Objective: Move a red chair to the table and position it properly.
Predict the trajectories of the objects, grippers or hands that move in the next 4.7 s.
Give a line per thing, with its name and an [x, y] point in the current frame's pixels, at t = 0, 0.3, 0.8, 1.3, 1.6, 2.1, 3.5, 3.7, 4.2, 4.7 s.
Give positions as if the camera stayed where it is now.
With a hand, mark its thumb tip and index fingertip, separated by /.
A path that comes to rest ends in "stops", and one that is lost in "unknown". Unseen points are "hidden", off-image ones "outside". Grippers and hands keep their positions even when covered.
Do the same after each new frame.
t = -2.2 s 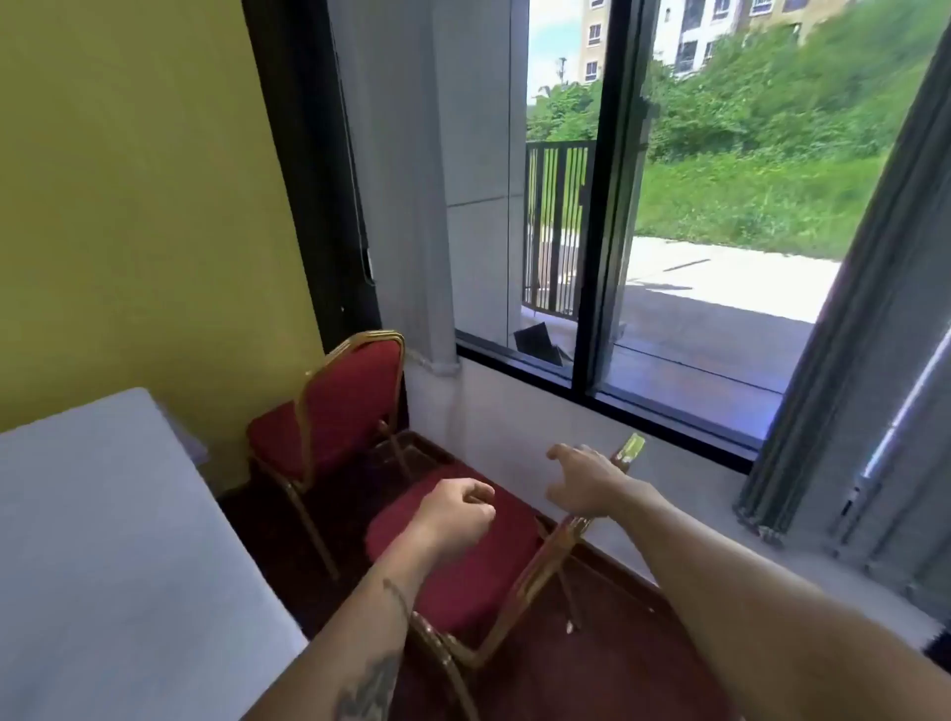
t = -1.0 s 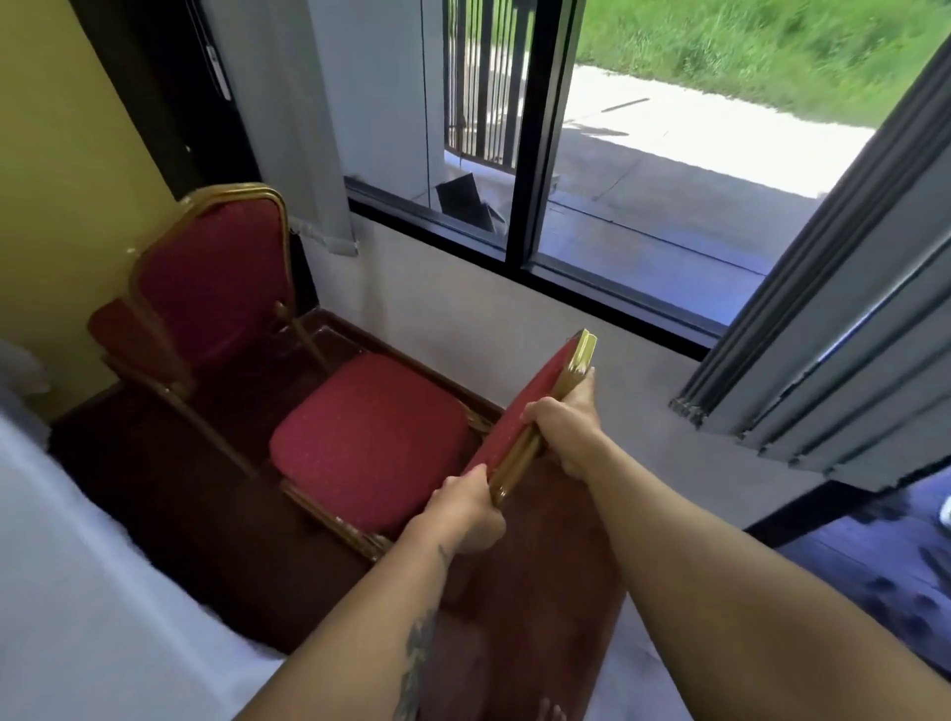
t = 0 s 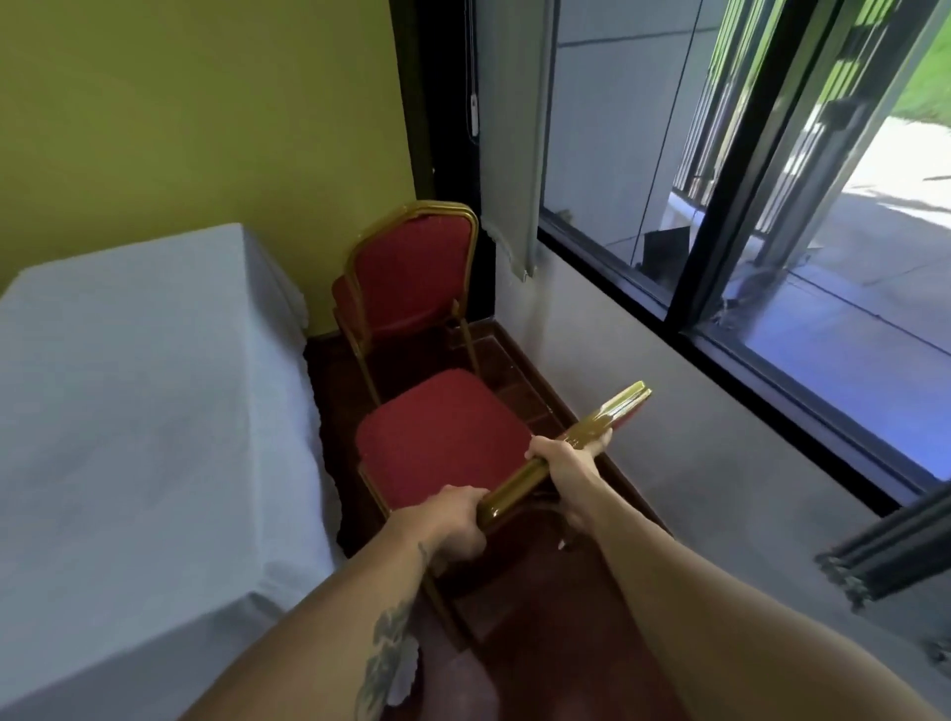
red chair with gold frame: [468, 453] [428, 450] [406, 461] [397, 442] [382, 427] [342, 402] [335, 390] stops
red chair with gold frame: [409, 282] [409, 282] [409, 282] [409, 282] [409, 282] [409, 282] [409, 282] [402, 307] [394, 311] [396, 319]
left hand: [482, 545]/[501, 520] [451, 534]/[462, 516] [480, 513]/[477, 496] [483, 459]/[474, 455] [458, 436]/[454, 430] [412, 396]/[399, 401] [354, 295]/[335, 291] [356, 238]/[349, 233] [396, 205]/[380, 194] [403, 228]/[400, 233]
right hand: [524, 455]/[608, 425] [481, 448]/[557, 407] [471, 424]/[504, 372] [465, 387]/[465, 367] [443, 368]/[434, 362] [378, 341]/[377, 325] [378, 264]/[377, 241] [412, 219]/[407, 198] [437, 213]/[425, 214] [437, 219]/[425, 217]

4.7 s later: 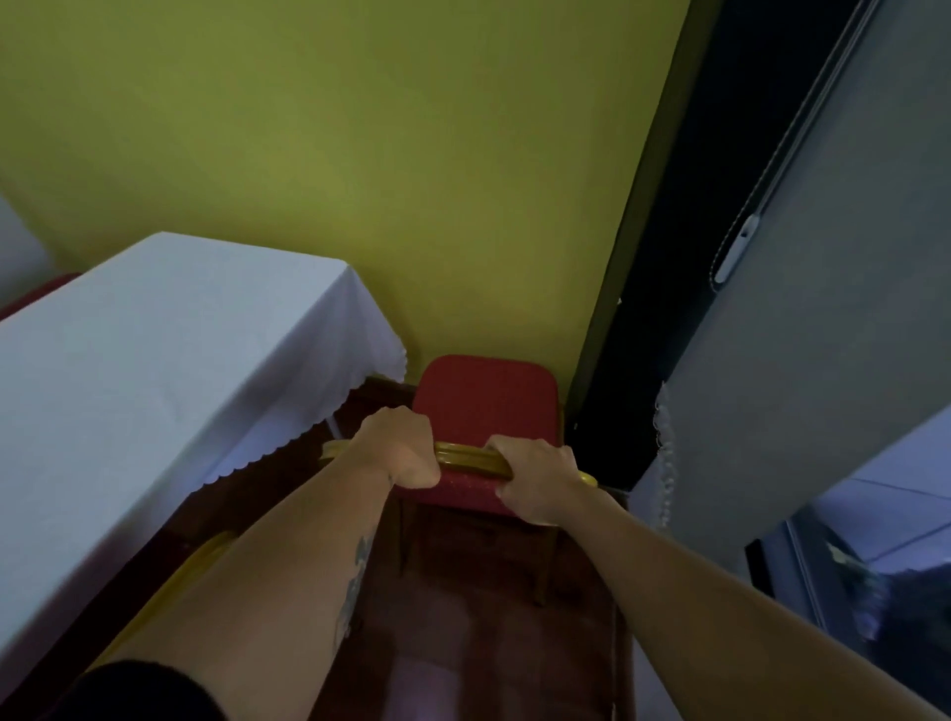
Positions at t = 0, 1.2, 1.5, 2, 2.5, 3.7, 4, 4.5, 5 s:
red chair with gold frame: [478, 446] [433, 480] [397, 484] [350, 474] [347, 460] [301, 431] [289, 425] [308, 436] [204, 465]
left hand: [414, 472]/[412, 471] [375, 607]/[378, 585] [383, 611]/[388, 586] [399, 549]/[396, 539] [417, 496]/[407, 485] [351, 442]/[355, 402] [335, 432]/[341, 398] [228, 498]/[245, 472] outside
right hand: [496, 481]/[478, 460] [470, 536]/[552, 519] [477, 518]/[528, 489] [449, 435]/[470, 417] [442, 392]/[450, 389] [370, 346]/[379, 340] [355, 335]/[365, 329] [349, 340]/[380, 341] outside

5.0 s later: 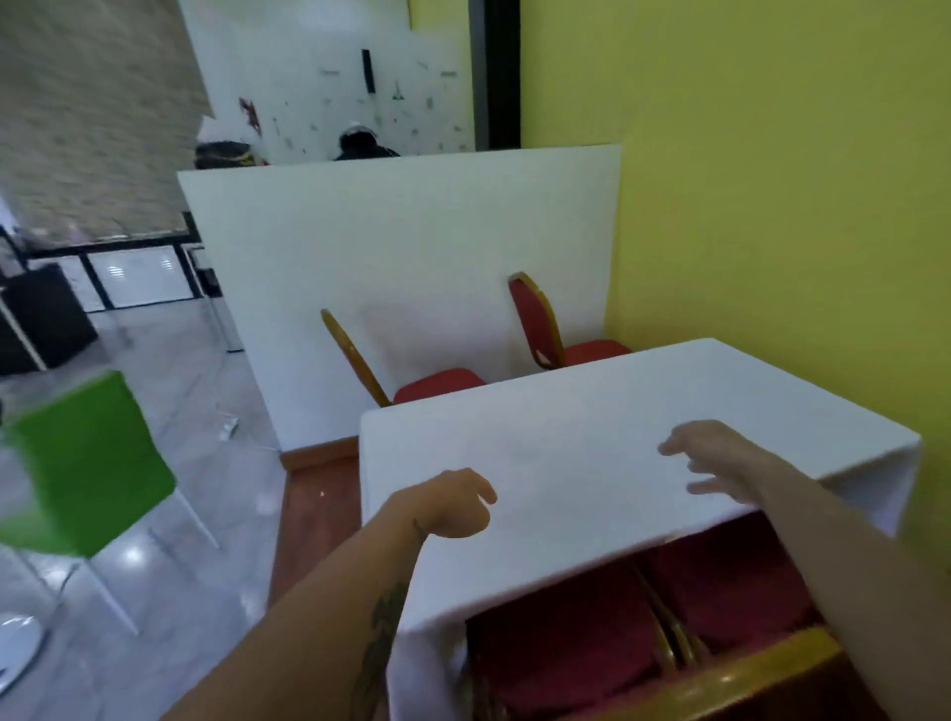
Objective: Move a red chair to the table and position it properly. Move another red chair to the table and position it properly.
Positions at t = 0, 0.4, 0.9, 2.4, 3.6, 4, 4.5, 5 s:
red chair with gold frame and white legs: [416, 389] [416, 389] [416, 389] [383, 356] [413, 362] [410, 352] [398, 344] [393, 344]
left hand: [471, 513]/[493, 498] [285, 431]/[286, 448] [254, 353]/[262, 353] [329, 328]/[337, 326] [360, 334]/[373, 333] [356, 327]/[366, 327] [355, 314]/[372, 317] [367, 309]/[377, 313]
right hand: [663, 454]/[670, 442] [407, 402]/[413, 385] [350, 355]/[357, 345] [336, 342]/[348, 343] [357, 349]/[356, 346] [351, 340]/[352, 341] [346, 329]/[354, 331] [346, 334]/[350, 335]

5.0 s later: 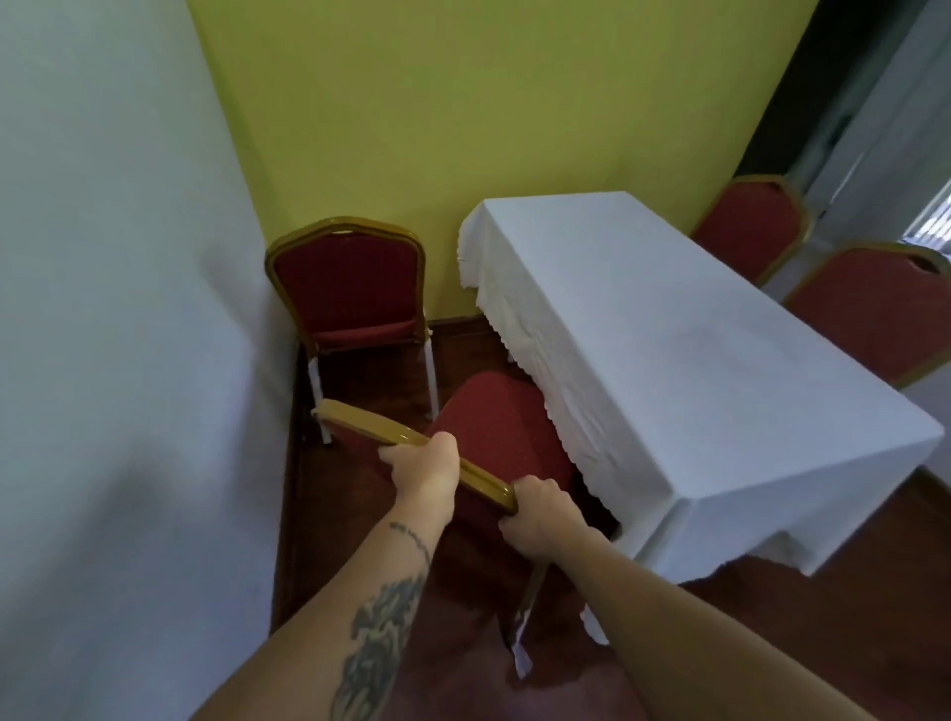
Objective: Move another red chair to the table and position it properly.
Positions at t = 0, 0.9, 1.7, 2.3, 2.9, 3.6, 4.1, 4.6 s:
red chair with gold frame and white legs: [483, 446] [505, 455] [490, 457] [487, 458] [508, 432] [476, 415] stops
red chair with gold frame and white legs: [354, 294] [354, 294] [354, 294] [354, 294] [354, 294] [354, 294] [374, 292] [383, 300]
left hand: [450, 445]/[396, 452] [443, 398]/[429, 390] [388, 377]/[386, 364] [389, 368]/[386, 357] [452, 339]/[435, 323] [411, 265]/[410, 275] [337, 220]/[337, 210] [329, 240]/[332, 232]
right hand: [502, 523]/[509, 511] [470, 488]/[484, 471] [407, 468]/[422, 445] [400, 459]/[412, 418] [460, 424]/[471, 401] [447, 307]/[452, 299] [393, 236]/[396, 216] [372, 248]/[370, 216]

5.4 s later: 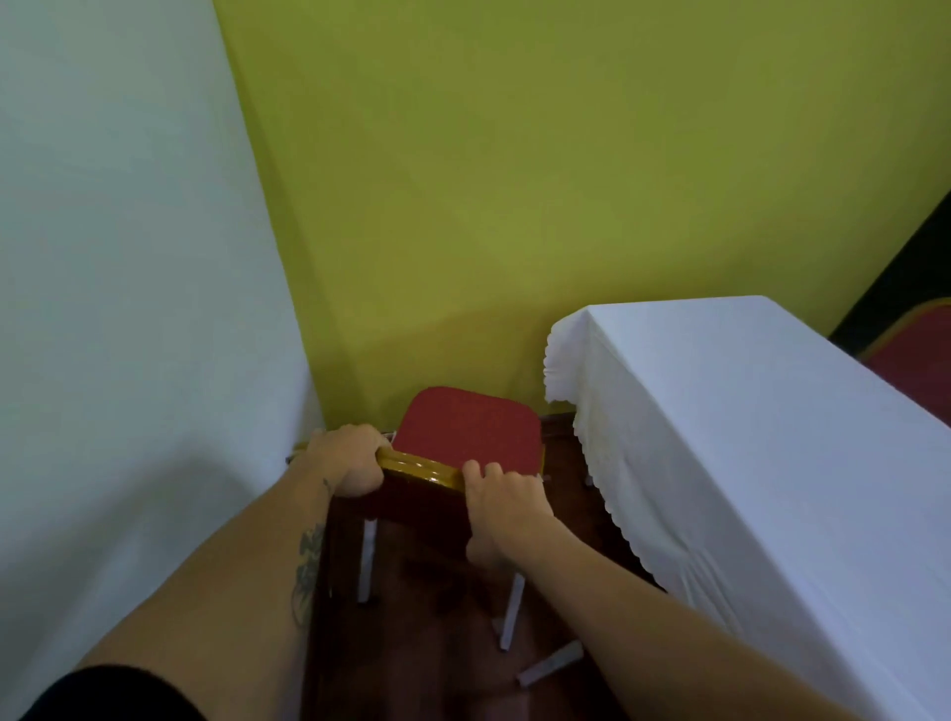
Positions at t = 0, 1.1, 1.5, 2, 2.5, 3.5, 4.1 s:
red chair with gold frame and white legs: [446, 461] [502, 488] [518, 484] [527, 471] [566, 454] [580, 466] [582, 462]
left hand: [366, 477]/[389, 478] [437, 491]/[365, 470] [421, 438]/[371, 404] [441, 396]/[407, 356] [527, 397]/[479, 357] [579, 463]/[561, 458] [574, 451]/[557, 446]
right hand: [471, 537]/[470, 464] [469, 584]/[481, 540] [415, 524]/[442, 476] [422, 463]/[450, 437] [521, 462]/[530, 440] [582, 549]/[598, 546] [599, 516]/[621, 515]

